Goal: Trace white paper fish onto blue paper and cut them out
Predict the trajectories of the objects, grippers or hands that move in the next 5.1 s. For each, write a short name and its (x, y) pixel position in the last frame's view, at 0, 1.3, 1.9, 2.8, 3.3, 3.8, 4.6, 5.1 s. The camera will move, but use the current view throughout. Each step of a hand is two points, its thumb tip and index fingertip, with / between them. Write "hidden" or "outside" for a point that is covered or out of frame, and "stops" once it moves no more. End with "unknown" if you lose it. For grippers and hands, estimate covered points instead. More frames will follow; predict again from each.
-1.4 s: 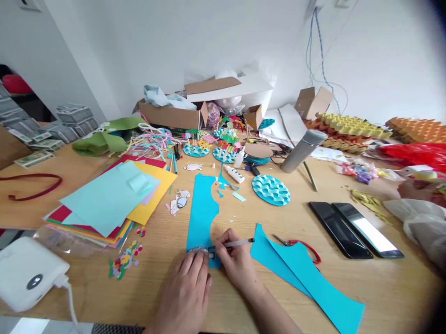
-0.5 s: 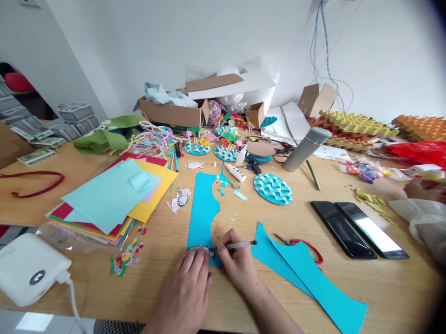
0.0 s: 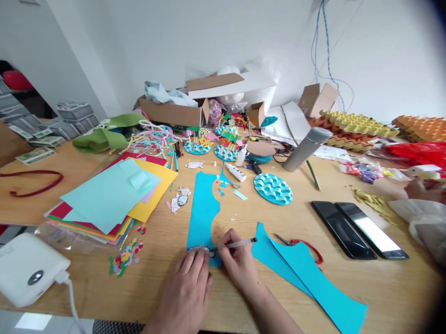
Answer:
clear pen with black end: (236, 244) (240, 244) (244, 253) (242, 260) (243, 270) (242, 274) stops
white paper fish template: (201, 250) (201, 250) (202, 250) (207, 249) (206, 250) (207, 255) (206, 253) (209, 256)
left hand: (210, 274)/(211, 254) (208, 272)/(213, 255) (207, 271)/(215, 254) (195, 268)/(213, 253) (197, 265)/(215, 255) (197, 255)/(216, 257) (201, 258)/(216, 258) (200, 254)/(214, 263)
right hand: (221, 244)/(225, 251) (225, 243)/(229, 249) (226, 248)/(231, 257) (226, 251)/(230, 263) (228, 257)/(230, 268) (227, 262)/(231, 274) (224, 264)/(228, 275) (224, 264)/(227, 275)

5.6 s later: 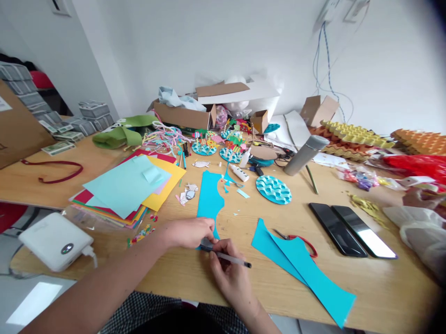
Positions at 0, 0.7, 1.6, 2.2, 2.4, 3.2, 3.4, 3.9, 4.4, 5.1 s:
clear pen with black end: (229, 258) (221, 260) (223, 268) (218, 275) (219, 274) (224, 271) (227, 268) (230, 267) (233, 267) (240, 266)
left hand: (204, 243)/(209, 252) (203, 242)/(204, 252) (211, 244)/(211, 252) (215, 243)/(211, 250) (215, 243)/(212, 250) (213, 240)/(209, 252) (214, 241)/(209, 252) (213, 241)/(210, 251) (216, 241)/(210, 251) (217, 243)/(214, 251)
right hand: (214, 252)/(214, 257) (208, 251)/(207, 256) (213, 257)/(212, 264) (211, 259)/(208, 266) (211, 259)/(209, 266) (215, 258)/(213, 265) (216, 257)/(216, 264) (220, 255)/(219, 262) (222, 256)/(220, 263) (226, 253)/(227, 262)

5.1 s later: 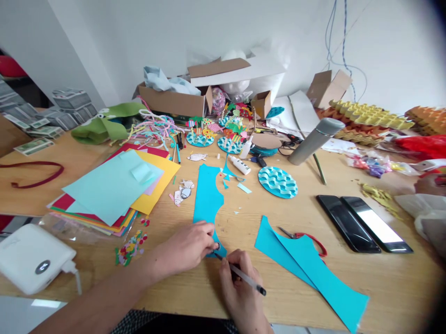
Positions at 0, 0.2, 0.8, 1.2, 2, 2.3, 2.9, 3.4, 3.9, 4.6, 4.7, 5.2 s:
clear pen with black end: (242, 276) (243, 275) (242, 273) (243, 276) (241, 277) (242, 278) (248, 276) (254, 272) (249, 267) (252, 274) (242, 272) (232, 269)
left hand: (216, 248)/(214, 256) (214, 248)/(216, 254) (211, 248)/(218, 252) (211, 248)/(218, 251) (211, 247)/(217, 253) (212, 247)/(217, 253) (212, 247)/(218, 252) (212, 247)/(218, 252) (212, 247)/(217, 253) (211, 246)/(217, 252) (209, 245)/(215, 253) (217, 264)/(215, 258)
right hand: (226, 260)/(227, 271) (226, 260)/(228, 271) (226, 257)/(227, 268) (227, 262)/(227, 272) (225, 260)/(226, 270) (226, 259)/(227, 270) (231, 259)/(232, 271) (238, 254)/(236, 264) (233, 253)/(233, 264) (237, 254)/(232, 253) (234, 254)/(227, 247) (226, 256)/(221, 254)

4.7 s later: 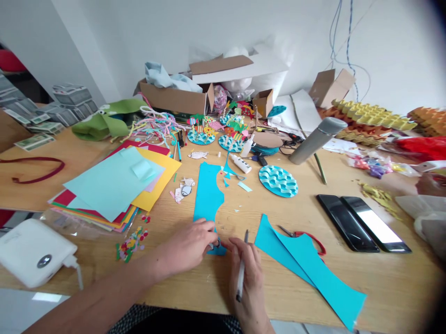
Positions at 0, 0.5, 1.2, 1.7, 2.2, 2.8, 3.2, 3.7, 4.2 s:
clear pen with black end: (242, 269) (232, 265) (229, 259) (230, 253) (210, 216) (200, 221) (198, 223) stops
left hand: (210, 242)/(215, 250) (217, 261)/(214, 255) (223, 278)/(216, 250) (233, 290)/(215, 257) (232, 292)/(213, 260) (239, 312)/(213, 262) (236, 312)/(214, 260) stops
right hand: (234, 251)/(227, 244) (227, 253)/(221, 251) (224, 249)/(219, 250) (225, 243)/(217, 246) (191, 222)/(194, 235) (187, 227)/(196, 237) stops

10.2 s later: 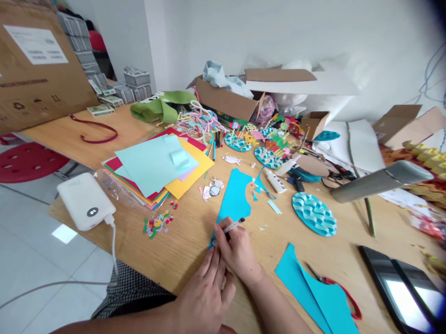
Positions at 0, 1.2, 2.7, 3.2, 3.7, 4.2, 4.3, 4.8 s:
clear pen with black end: (231, 227) (233, 225) (248, 267) (236, 259) (238, 254) (288, 254) (290, 254) (314, 223)
white paper fish template: (215, 244) (217, 243) (227, 252) (223, 248) (223, 247) (259, 242) (263, 243) (287, 215)
left hand: outside/(228, 269) outside/(227, 273) (216, 260)/(221, 251) (211, 263)/(216, 260) (211, 258)/(214, 255) stops
right hand: (216, 225)/(219, 238) (220, 222)/(223, 235) (242, 257)/(235, 255) (233, 255)/(225, 247) (234, 255)/(226, 245) (269, 243)/(272, 237) (271, 243)/(275, 238) (294, 213)/(299, 211)

